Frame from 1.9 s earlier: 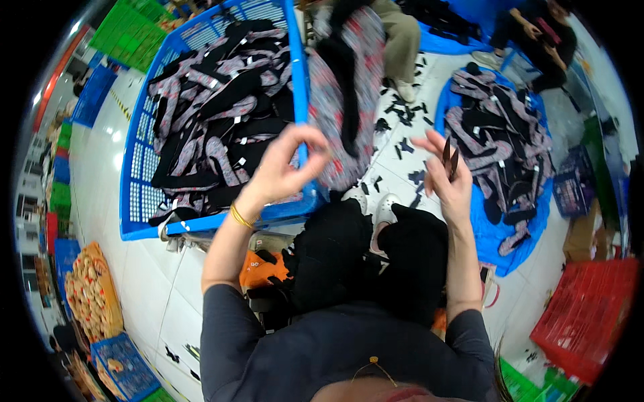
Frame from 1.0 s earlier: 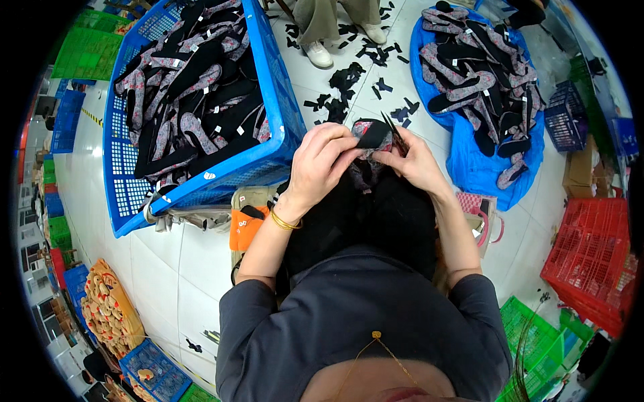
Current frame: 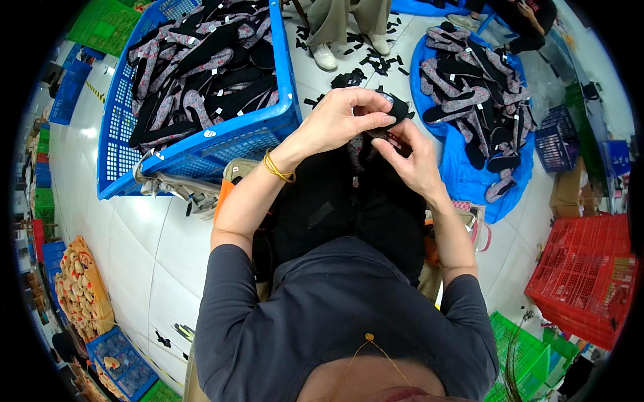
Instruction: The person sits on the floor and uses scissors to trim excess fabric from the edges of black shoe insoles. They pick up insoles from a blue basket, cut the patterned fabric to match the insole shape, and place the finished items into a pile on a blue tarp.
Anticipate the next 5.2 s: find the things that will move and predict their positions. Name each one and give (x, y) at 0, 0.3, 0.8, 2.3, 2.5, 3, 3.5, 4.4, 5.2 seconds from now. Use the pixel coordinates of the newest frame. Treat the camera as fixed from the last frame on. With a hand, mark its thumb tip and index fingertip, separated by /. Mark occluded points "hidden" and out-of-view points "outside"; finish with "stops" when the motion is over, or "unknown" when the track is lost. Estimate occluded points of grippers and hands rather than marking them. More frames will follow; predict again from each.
small thread snips: (394, 142) (397, 140) (427, 121) (458, 158) (459, 158) (444, 150) (425, 141) hidden hidden
floral slipper with black sole: (370, 136) (370, 133) (372, 128) (441, 125) (441, 123) (421, 98) (371, 154) (395, 133) hidden
left hand: (389, 122)/(386, 110) (386, 119)/(385, 109) (345, 145)/(346, 135) (434, 187)/(443, 159) (428, 191)/(437, 172) (419, 129)/(413, 95) (372, 144)/(386, 151) (311, 139)/(307, 103) (177, 115)/(176, 117)
right hand: (374, 145)/(389, 133) (376, 143)/(384, 130) (410, 123)/(411, 115) (454, 160)/(441, 145) (454, 160)/(437, 143) (417, 170)/(437, 135) (419, 146)/(423, 130) (439, 100)/(435, 95) (448, 111)/(442, 105)

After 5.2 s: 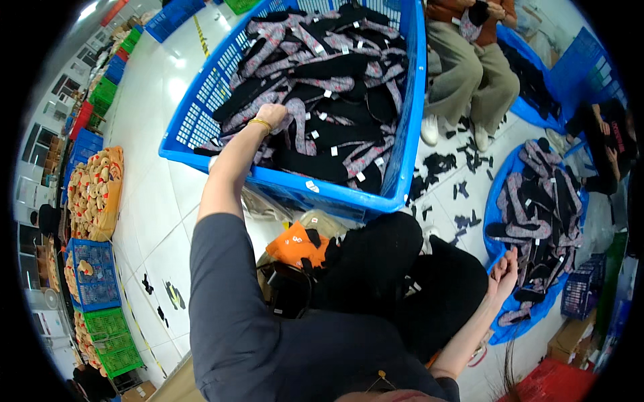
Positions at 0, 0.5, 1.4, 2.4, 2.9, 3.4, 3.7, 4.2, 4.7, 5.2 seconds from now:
small thread snips: hidden (520, 277) hidden (498, 284) (504, 290) (464, 280) (474, 278) (491, 274) (512, 235) (493, 234)
floral slipper with black sole: (257, 109) (482, 124) (441, 265) (437, 291) (434, 283) (431, 290) (429, 293) (479, 261) (473, 254) (460, 264)
left hand: (281, 116)/(279, 116) (422, 75)/(426, 55) (449, 265)/(457, 271) (437, 306)/(442, 301) (438, 296)/(440, 294) (436, 290)/(438, 297) (433, 294)/(434, 301) (452, 275)/(476, 248) (452, 282)/(471, 251) (440, 292)/(451, 274)
right hand: (514, 256)/(513, 247) (499, 253)/(541, 244) (436, 320)/(448, 311) (485, 290)/(489, 280) (502, 279)/(506, 274) (459, 292)/(459, 284) (473, 289)/(470, 286) (482, 271)/(510, 270) (499, 235)/(499, 237) (483, 237)/(482, 236)

